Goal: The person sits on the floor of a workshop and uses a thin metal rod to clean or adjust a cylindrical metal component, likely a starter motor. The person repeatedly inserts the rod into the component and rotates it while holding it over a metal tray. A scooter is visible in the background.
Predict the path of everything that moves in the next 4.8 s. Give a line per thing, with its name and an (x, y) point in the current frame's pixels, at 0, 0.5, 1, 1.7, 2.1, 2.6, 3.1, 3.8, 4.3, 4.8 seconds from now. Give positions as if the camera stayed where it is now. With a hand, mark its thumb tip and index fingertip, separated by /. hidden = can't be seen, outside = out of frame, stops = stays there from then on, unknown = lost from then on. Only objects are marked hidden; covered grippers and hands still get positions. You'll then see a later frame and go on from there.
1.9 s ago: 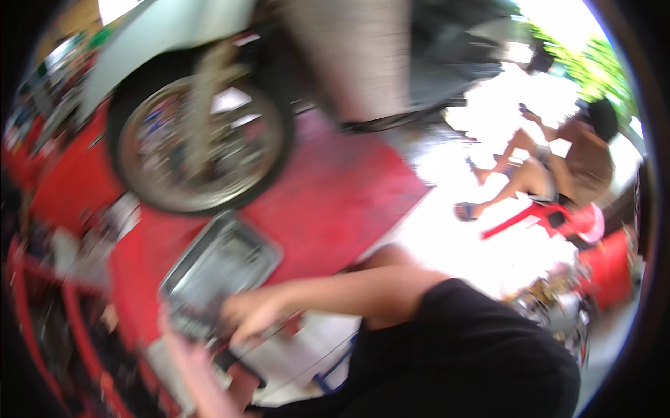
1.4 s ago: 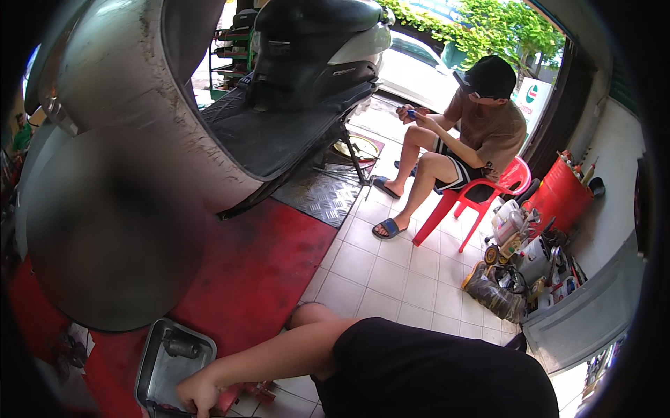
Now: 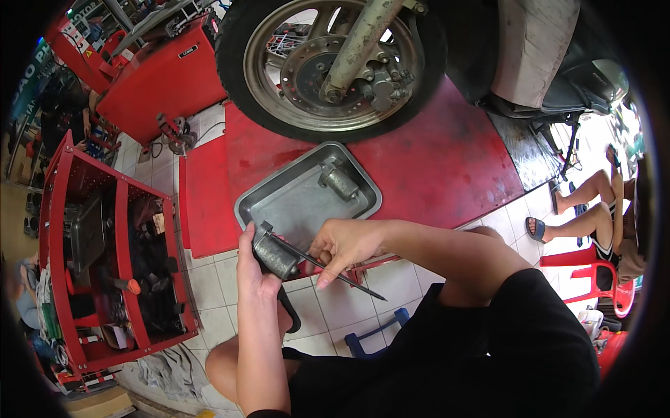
cylindrical metal starter motor: (274, 254) (273, 256) (273, 252) (273, 253) (275, 252) (271, 251) (271, 254) (253, 258) stops
thin dark metal screwdriver rod: (329, 269) (324, 273) (327, 271) (324, 271) (324, 270) (322, 264) (324, 266) (322, 255) (315, 222) hidden
small dark screw: hidden hidden hidden hidden hidden hidden hidden (272, 231) (273, 232) (290, 228)
left hand: (248, 221)/(264, 228) (246, 225)/(261, 231) (248, 223)/(262, 229) (246, 223)/(261, 229) (247, 221)/(262, 227) (243, 222)/(258, 227) (245, 227)/(258, 229) (226, 236)/(234, 236) stops
right hand: (323, 287)/(314, 273) (325, 287)/(318, 272) (326, 281)/(317, 269) (321, 288)/(313, 278) (321, 286)/(313, 278) (315, 278)/(316, 274) (323, 284)/(316, 264) (311, 260)/(315, 254) (318, 228)/(315, 226) (330, 237)/(328, 234)

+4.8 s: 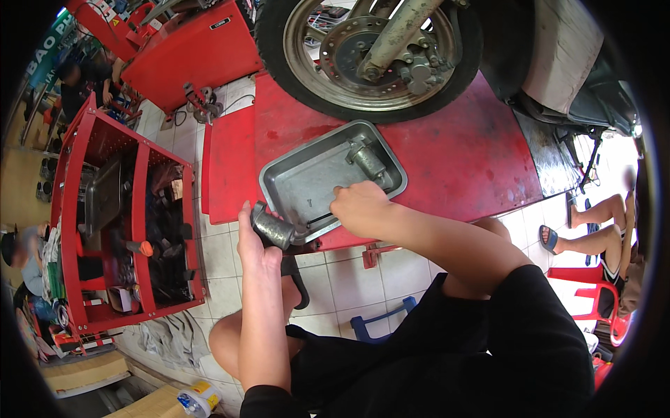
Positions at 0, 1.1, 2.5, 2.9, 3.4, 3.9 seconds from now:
cylindrical metal starter motor: (272, 228) (275, 223) (286, 220) (313, 194) (303, 207) (302, 209)
thin dark metal screwdriver rod: hidden (368, 200) (354, 198) (340, 184) (342, 200) (344, 210)
left hand: (245, 202)/(254, 202) (248, 198)/(261, 199) (252, 191)/(272, 193) (256, 186)/(297, 179) (264, 178)/(292, 183) (264, 176)/(289, 182)
right hand: (351, 215)/(349, 212) (367, 209)/(363, 204) (351, 207)/(358, 199) (328, 226)/(348, 198) (339, 230)/(351, 219) (359, 218)/(357, 218)

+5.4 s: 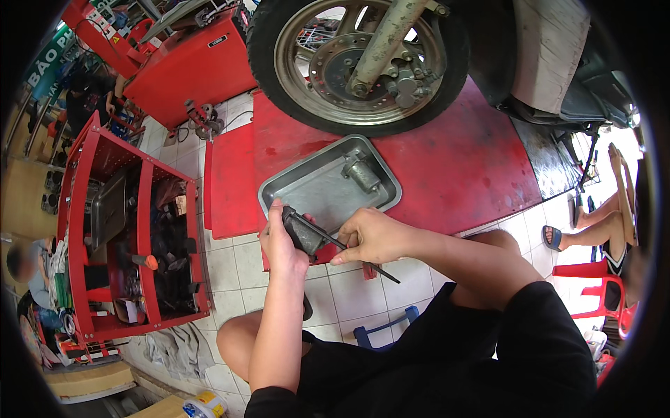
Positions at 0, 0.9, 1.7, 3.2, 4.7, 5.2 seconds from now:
cylindrical metal starter motor: (303, 233) (301, 235) (300, 235) (284, 241) (291, 249) (304, 247)
thin dark metal screwdriver rod: (343, 247) (347, 257) (346, 257) (329, 267) (334, 259) (326, 224)
left hand: (274, 198)/(286, 210) (276, 199)/(292, 212) (276, 200)/(290, 212) (261, 211)/(279, 205) (264, 216)/(279, 225) (281, 212)/(293, 225)
right hand: (342, 263)/(347, 251) (351, 274)/(344, 257) (346, 276)/(342, 266) (322, 271)/(314, 262) (330, 275)/(328, 255) (313, 232)/(314, 229)

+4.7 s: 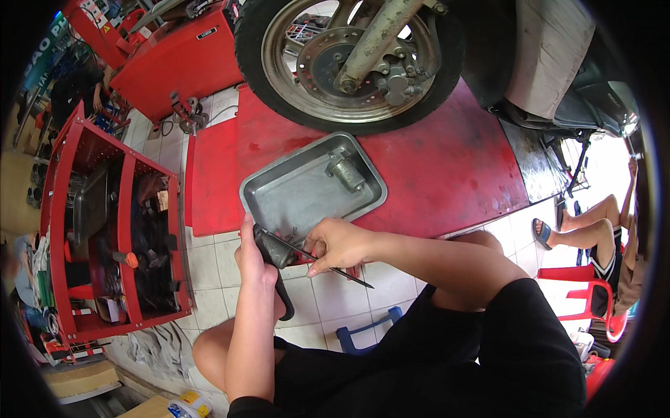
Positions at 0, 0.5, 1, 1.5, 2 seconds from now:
cylindrical metal starter motor: (273, 249) (286, 247) (295, 247) stops
thin dark metal screwdriver rod: (317, 259) (310, 223) (316, 219) stops
left hand: (245, 214)/(260, 223) (263, 210)/(275, 223) (276, 209)/(283, 217) (279, 212)/(285, 219) (281, 214)/(286, 220)
right hand: (313, 276)/(311, 256) (295, 231)/(297, 228) (294, 234)/(297, 233) (296, 238)/(300, 236) (297, 239)/(301, 238)

